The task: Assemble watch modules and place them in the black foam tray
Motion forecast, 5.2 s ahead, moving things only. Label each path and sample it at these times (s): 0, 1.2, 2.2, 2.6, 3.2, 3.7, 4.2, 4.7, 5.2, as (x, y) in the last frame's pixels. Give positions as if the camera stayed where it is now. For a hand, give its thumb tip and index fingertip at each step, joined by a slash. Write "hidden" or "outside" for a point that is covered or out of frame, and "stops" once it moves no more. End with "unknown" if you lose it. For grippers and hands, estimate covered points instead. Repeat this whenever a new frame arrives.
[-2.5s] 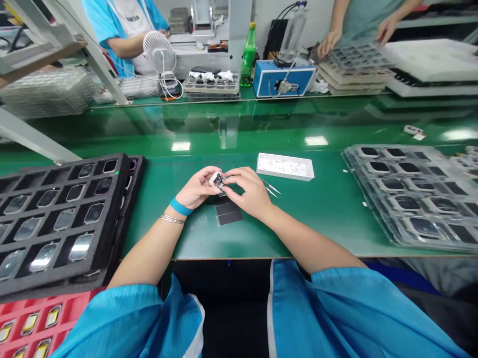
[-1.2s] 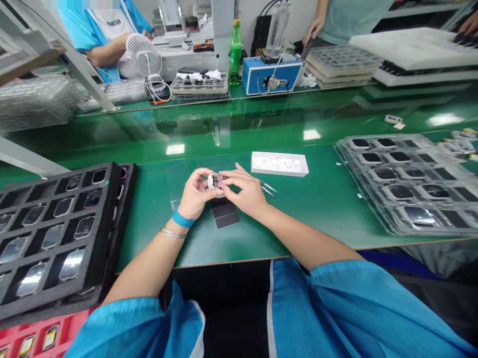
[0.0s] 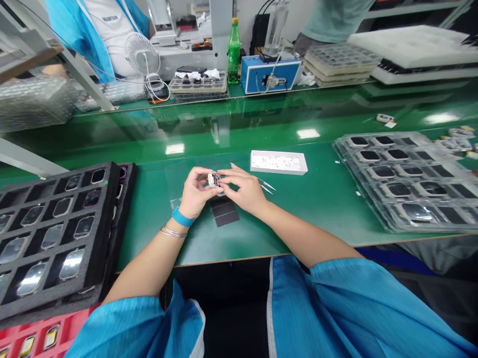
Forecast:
white watch module with yellow battery: (214, 180) (218, 185) (216, 182) (217, 183) (210, 177) (215, 184) (220, 190) (201, 182) (200, 182)
left hand: (225, 192)/(210, 175) (227, 197)/(217, 180) (218, 188)/(214, 172) (222, 192)/(215, 174) (213, 184)/(208, 169) (217, 187)/(215, 174) (223, 190)/(224, 183) (204, 176)/(202, 175) (202, 176)/(200, 175)
right hand: (220, 184)/(216, 186) (223, 186)/(220, 190) (225, 178)/(224, 178) (225, 180)/(223, 183) (215, 192)/(219, 178) (227, 183)/(224, 173) (225, 181)/(217, 175) (214, 186)/(213, 185) (212, 192)/(211, 194)

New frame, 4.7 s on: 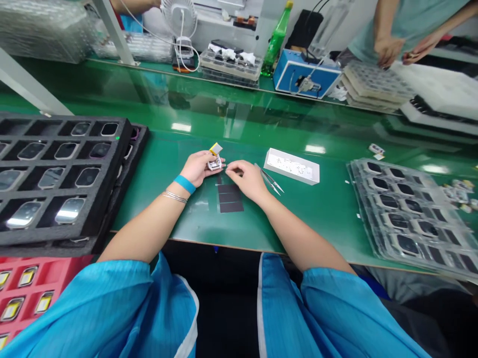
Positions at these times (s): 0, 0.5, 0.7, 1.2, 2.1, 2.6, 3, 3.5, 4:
white watch module with yellow battery: (215, 164) (214, 163) (215, 164) (214, 166) (215, 165) (214, 165) (214, 165) (225, 174) (226, 175)
left hand: (220, 159)/(218, 157) (217, 158)/(216, 156) (218, 159)/(216, 157) (217, 159)/(217, 157) (218, 160)/(218, 158) (219, 160)/(218, 158) (218, 160)/(217, 157) (232, 169)/(230, 167) (233, 170)/(231, 168)
right hand: (227, 171)/(226, 170) (221, 177)/(220, 179) (220, 176)/(220, 179) (220, 175)/(221, 176) (219, 176)/(220, 178) (219, 176)/(222, 176) (224, 175)/(225, 178) (231, 173)/(238, 172) (229, 174)/(235, 170)

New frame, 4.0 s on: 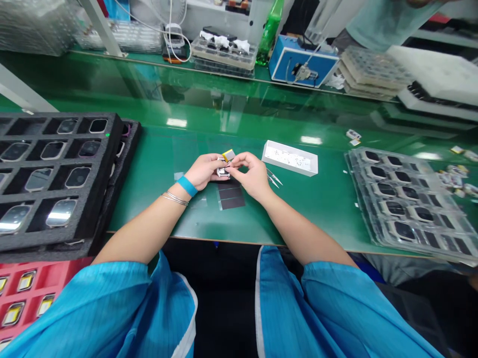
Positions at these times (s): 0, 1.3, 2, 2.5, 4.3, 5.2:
white watch module with yellow battery: (223, 170) (225, 170) (225, 161) (227, 163) outside hidden
left hand: (230, 164)/(229, 163) (233, 168)/(233, 163) (229, 160)/(232, 155) (234, 163)/(234, 157) outside unknown
right hand: (226, 169)/(233, 164) (232, 159)/(231, 161) (227, 167)/(224, 169) (226, 170)/(228, 152) (230, 165)/(232, 157) (235, 161)/(234, 155)

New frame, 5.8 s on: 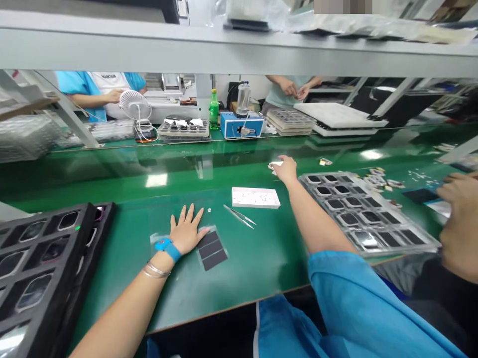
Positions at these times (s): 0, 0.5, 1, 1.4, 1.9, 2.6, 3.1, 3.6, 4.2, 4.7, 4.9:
white watch module with yellow battery: (276, 165) (271, 167) (252, 180) (215, 207) (207, 215) (210, 220) (211, 220) (209, 218) (211, 218) stops

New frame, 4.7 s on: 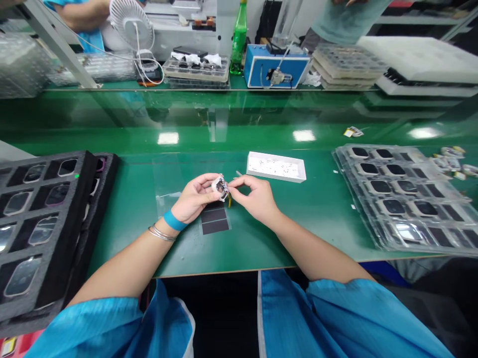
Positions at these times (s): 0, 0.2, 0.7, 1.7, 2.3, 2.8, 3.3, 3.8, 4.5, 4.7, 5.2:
white watch module with yellow battery: (220, 187) (221, 187) (215, 182) (224, 198) (208, 191) (209, 190) (209, 191) (213, 195) stops
black adhesive pad: (213, 207) (213, 207) (213, 207) (213, 207) (213, 207) (213, 207) (211, 207) (216, 197) hidden hidden hidden
left hand: (223, 195)/(221, 177) (225, 197)/(221, 178) (219, 186)/(215, 172) (229, 196)/(231, 188) (211, 183)/(213, 180) (211, 185)/(214, 183) (212, 185)/(214, 183) (219, 189)/(219, 188) (221, 193)/(221, 192) (222, 192)/(222, 191) (224, 192)/(225, 189)
right hand: (228, 188)/(226, 190) (229, 187)/(227, 192) (221, 198)/(226, 183) (228, 187)/(223, 180) (224, 200)/(222, 201) (222, 199)/(222, 202) (221, 199)/(221, 202) (221, 195)/(227, 196) (219, 199)/(222, 191) (220, 199)/(221, 194) (222, 184)/(224, 184)

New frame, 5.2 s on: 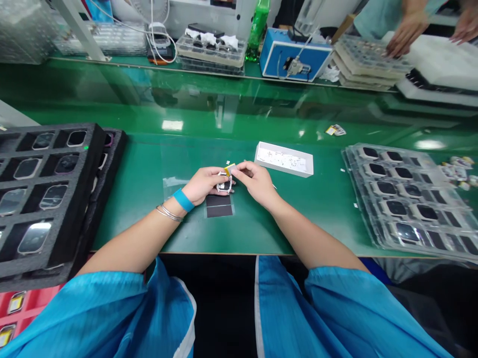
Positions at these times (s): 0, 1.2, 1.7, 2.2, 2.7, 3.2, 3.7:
white watch module with yellow battery: (224, 182) (225, 175) (228, 177) (226, 179) (226, 180) (216, 163) (214, 164)
left hand: (232, 178)/(233, 175) (230, 174)/(232, 165) (236, 178)/(237, 170) (228, 170)/(233, 169) (233, 176)/(234, 170) (218, 157)/(220, 152) (219, 173)/(219, 147)
right hand: (231, 170)/(233, 171) (229, 178)/(228, 174) (226, 183)/(225, 163) (228, 175)/(224, 163) (227, 181)/(224, 163) (229, 174)/(228, 159) (226, 183)/(221, 173)

